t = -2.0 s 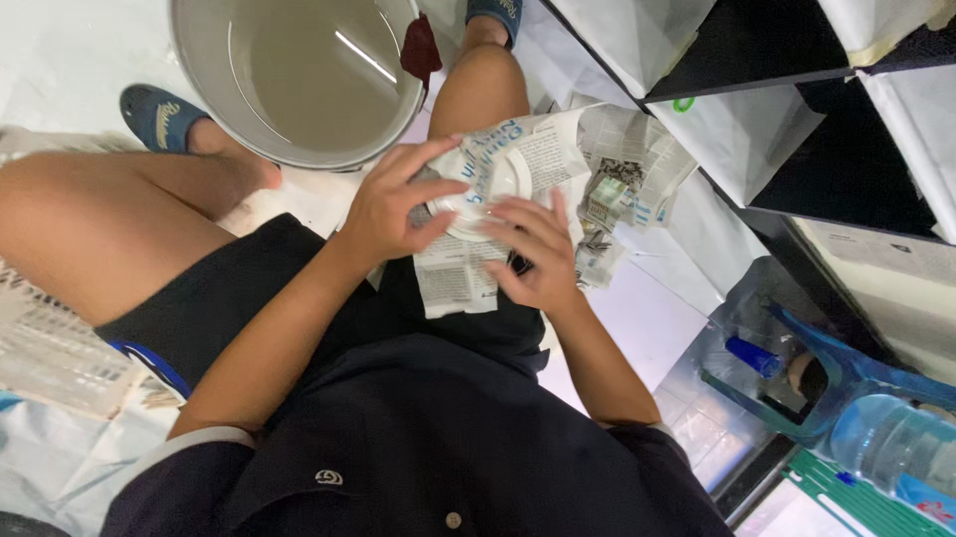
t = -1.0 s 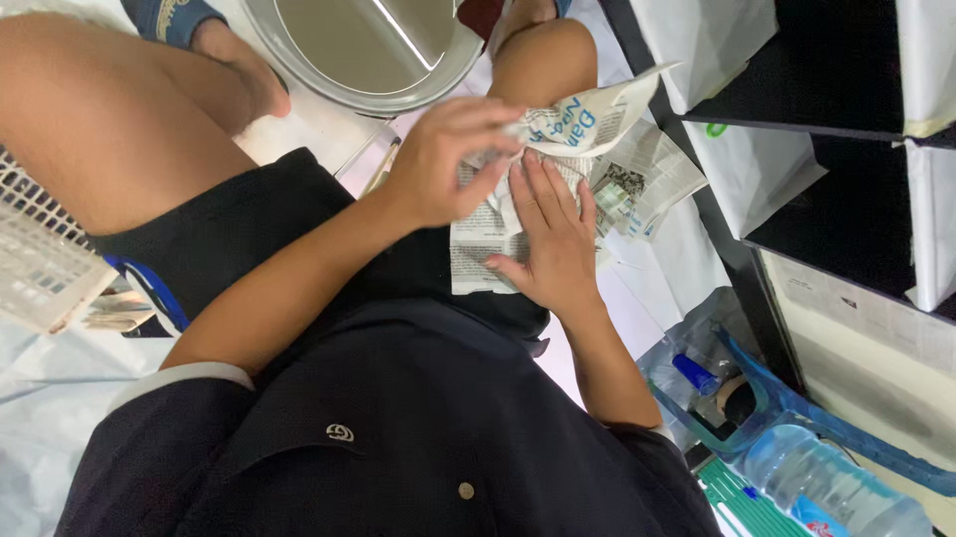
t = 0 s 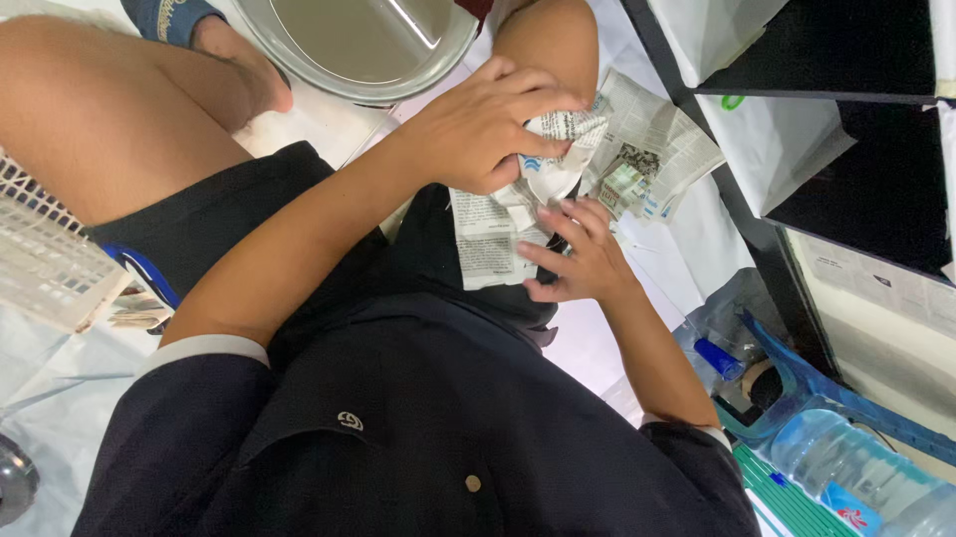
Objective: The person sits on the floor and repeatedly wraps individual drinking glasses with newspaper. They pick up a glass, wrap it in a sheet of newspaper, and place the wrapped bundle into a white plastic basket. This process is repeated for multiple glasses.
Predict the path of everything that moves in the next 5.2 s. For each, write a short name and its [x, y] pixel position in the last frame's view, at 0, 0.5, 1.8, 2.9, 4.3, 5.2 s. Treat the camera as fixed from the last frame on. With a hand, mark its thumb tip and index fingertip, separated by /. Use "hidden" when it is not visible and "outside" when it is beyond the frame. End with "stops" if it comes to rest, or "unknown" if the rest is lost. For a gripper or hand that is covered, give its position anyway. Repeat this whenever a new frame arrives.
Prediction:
newspaper sheet with blue headline: [530, 179] [549, 167] [529, 143] [379, 162] [46, 189] hidden
left hand: [506, 154]/[561, 155] [509, 166]/[560, 160] [502, 201]/[515, 162] [373, 160]/[355, 107] [94, 136]/[98, 166] [558, 263]/[574, 249]
right hand: [520, 278]/[516, 248] [563, 198]/[568, 188] [555, 144]/[573, 102] [476, 126]/[478, 94] [220, 354]/[199, 356] [638, 219]/[618, 212]

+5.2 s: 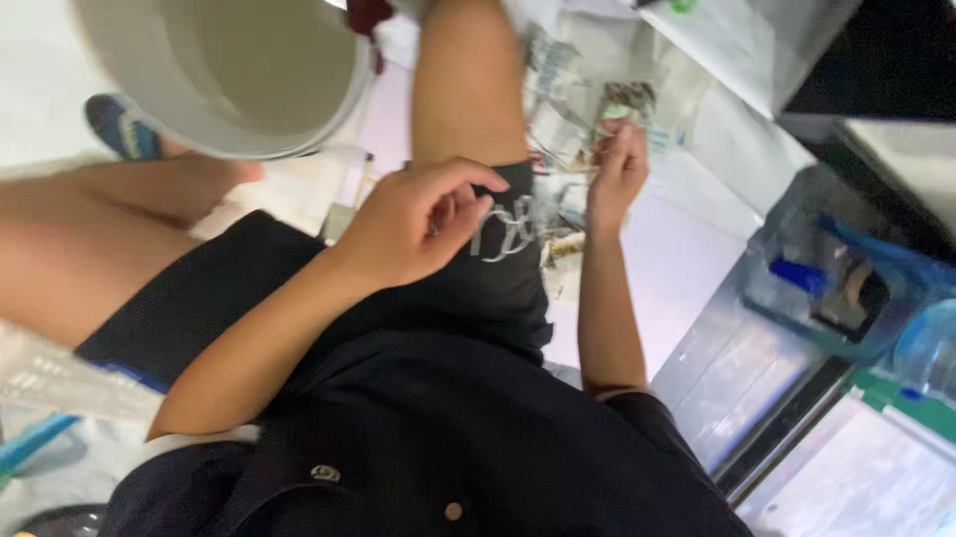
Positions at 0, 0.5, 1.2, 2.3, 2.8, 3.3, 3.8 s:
newspaper sheet with red masthead and green panel: hidden [642, 107] [643, 78] [72, 438] outside outside outside
left hand: [482, 207]/[496, 187] [614, 177]/[637, 138] [611, 176]/[628, 140] [237, 368]/[265, 206] [138, 254]/[126, 122] [150, 146]/[212, 125] [65, 161]/[66, 114]
right hand: [621, 134]/[599, 135] [547, 180]/[542, 174] [545, 154]/[544, 152] [286, 298]/[242, 272] [231, 219]/[237, 213] [272, 124]/[278, 127] [283, 144]/[297, 143]

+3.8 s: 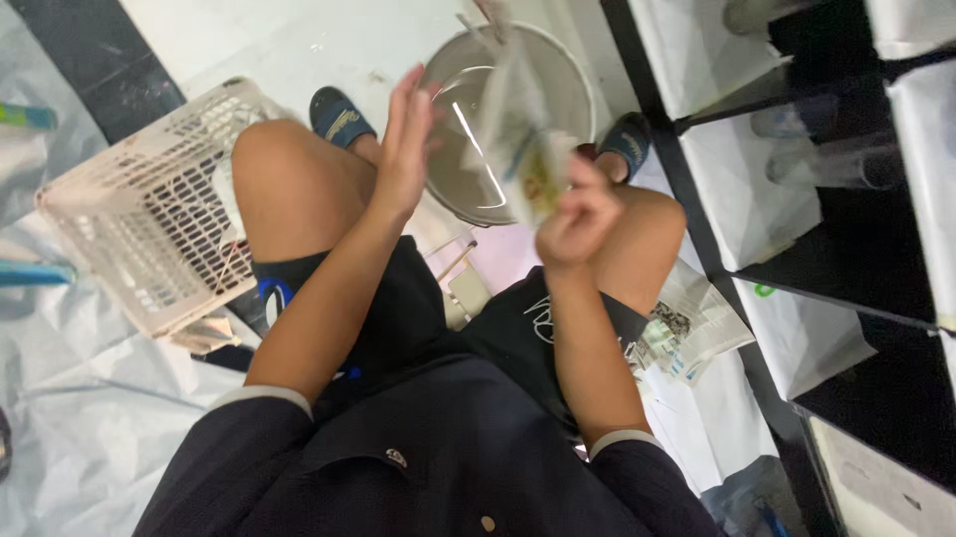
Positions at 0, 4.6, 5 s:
newspaper sheet with red masthead and green panel: [518, 127] outside [842, 268]
left hand: [417, 105]/[421, 77] [591, 234]/[594, 231] [563, 203]/[569, 198]

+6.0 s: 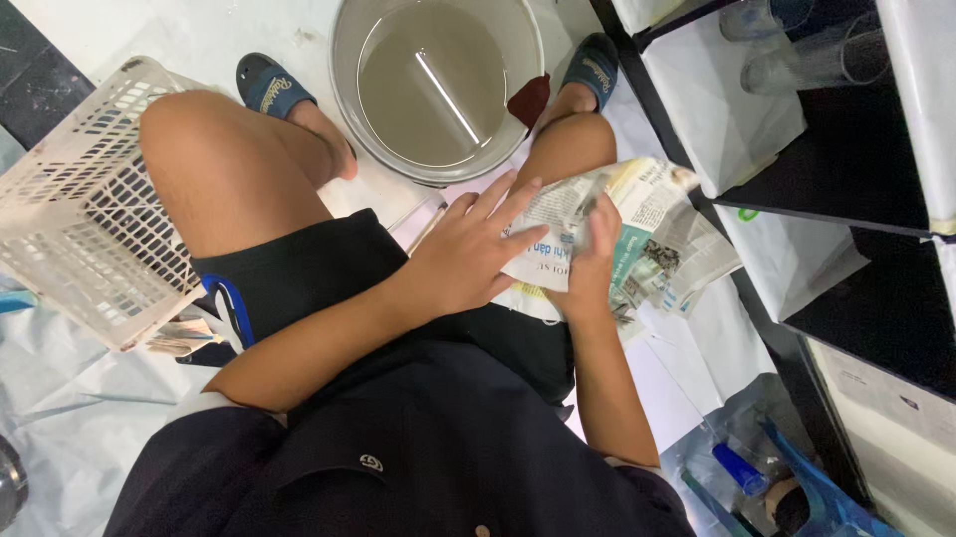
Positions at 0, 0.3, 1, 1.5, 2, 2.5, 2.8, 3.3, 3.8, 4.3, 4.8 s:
newspaper sheet with red masthead and green panel: [583, 231] [584, 230] [549, 245] [620, 235] [627, 234] [648, 214] [636, 208] [607, 207] [545, 210] [509, 219] [425, 273]
left hand: [511, 284]/[546, 230] [508, 284]/[542, 226] [533, 252]/[502, 259] [528, 304]/[558, 254] [533, 279]/[565, 251] [543, 254]/[565, 226] [541, 223]/[542, 181] [546, 214]/[535, 193] [544, 215]/[527, 199] [539, 204]/[544, 184] [517, 213]/[530, 201]
right hand: [518, 250]/[581, 198] [520, 266]/[552, 222] [547, 247]/[548, 216] [562, 259]/[604, 214] [629, 329]/[618, 285] [532, 303]/[572, 242] [530, 277]/[565, 227] [637, 256]/[690, 183] [604, 227]/[600, 208] [536, 279]/[524, 229] [538, 292]/[523, 268]

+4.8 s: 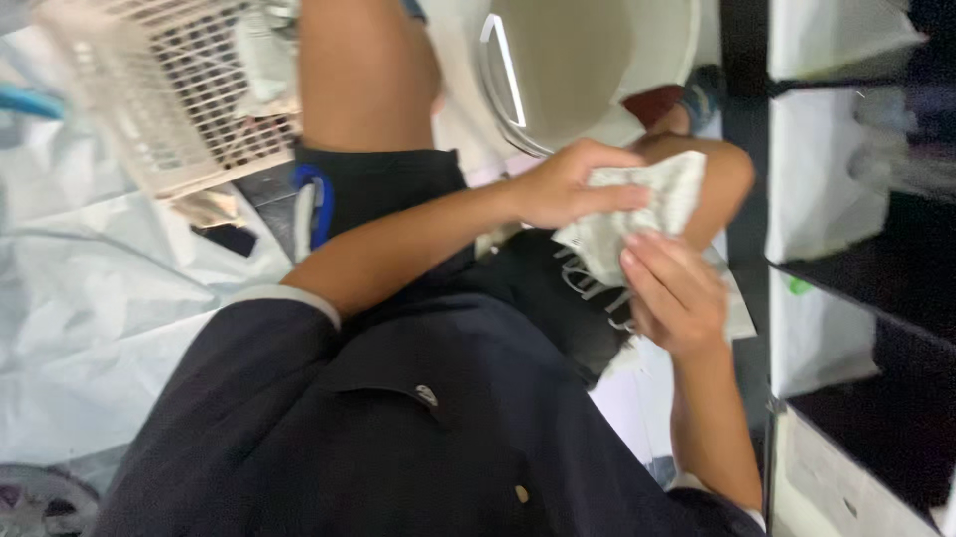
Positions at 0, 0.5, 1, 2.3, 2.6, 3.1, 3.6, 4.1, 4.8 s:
newspaper sheet with red masthead and green panel: [635, 213] [605, 248] [565, 263] outside [271, 29] [298, 33] stops
left hand: [637, 201]/[645, 196] [635, 233]/[661, 208] [603, 237]/[615, 237] outside/[198, 2] [253, 28]/[270, 36] [324, 29]/[333, 40] [535, 178]/[547, 171] [723, 396]/[727, 395] [755, 366]/[765, 357]
right hand: [624, 283]/[627, 254] [598, 290]/[588, 280] [574, 299]/[559, 292] [392, 303]/[395, 246] [373, 302]/[366, 251] [386, 307]/[378, 261] [588, 291]/[608, 248] [664, 343]/[671, 333] [605, 310]/[595, 300]

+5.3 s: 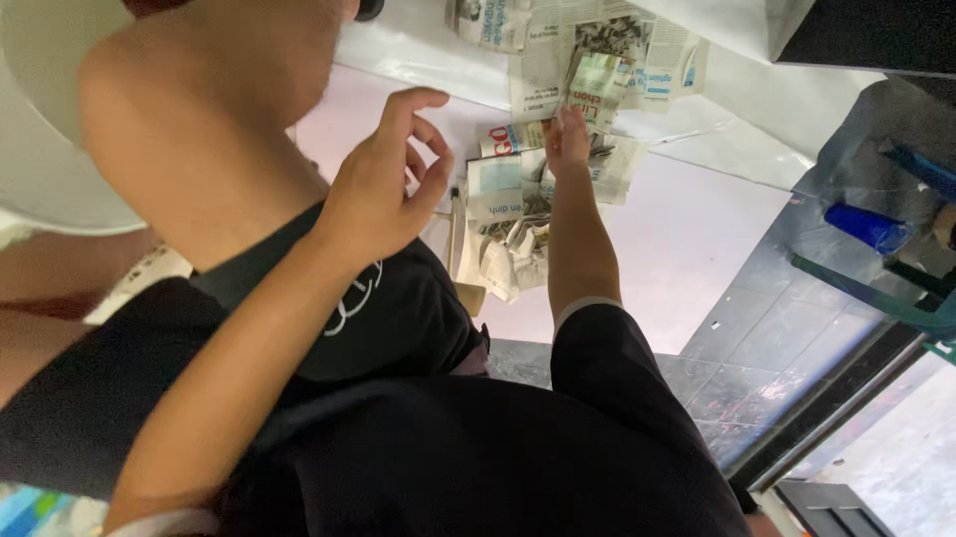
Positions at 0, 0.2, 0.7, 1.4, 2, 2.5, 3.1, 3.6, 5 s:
newspaper sheet with 'Linh' headline and colourful pictures: [593, 90] [592, 99] [587, 79] [426, 250] outside [15, 236] outside [288, 278] [271, 191]
left hand: [441, 177]/[433, 114] [454, 181]/[454, 127] [464, 191]/[466, 143] [337, 353]/[342, 344] outside outside outside [136, 269]/[154, 246] [127, 253]/[171, 235]
right hand: [563, 107]/[565, 106] [560, 99]/[557, 103] [572, 96]/[568, 106] [487, 334]/[469, 302] [16, 341]/outside [84, 173]/[46, 139] [87, 275]/[180, 264] [449, 213]/[427, 235] outside

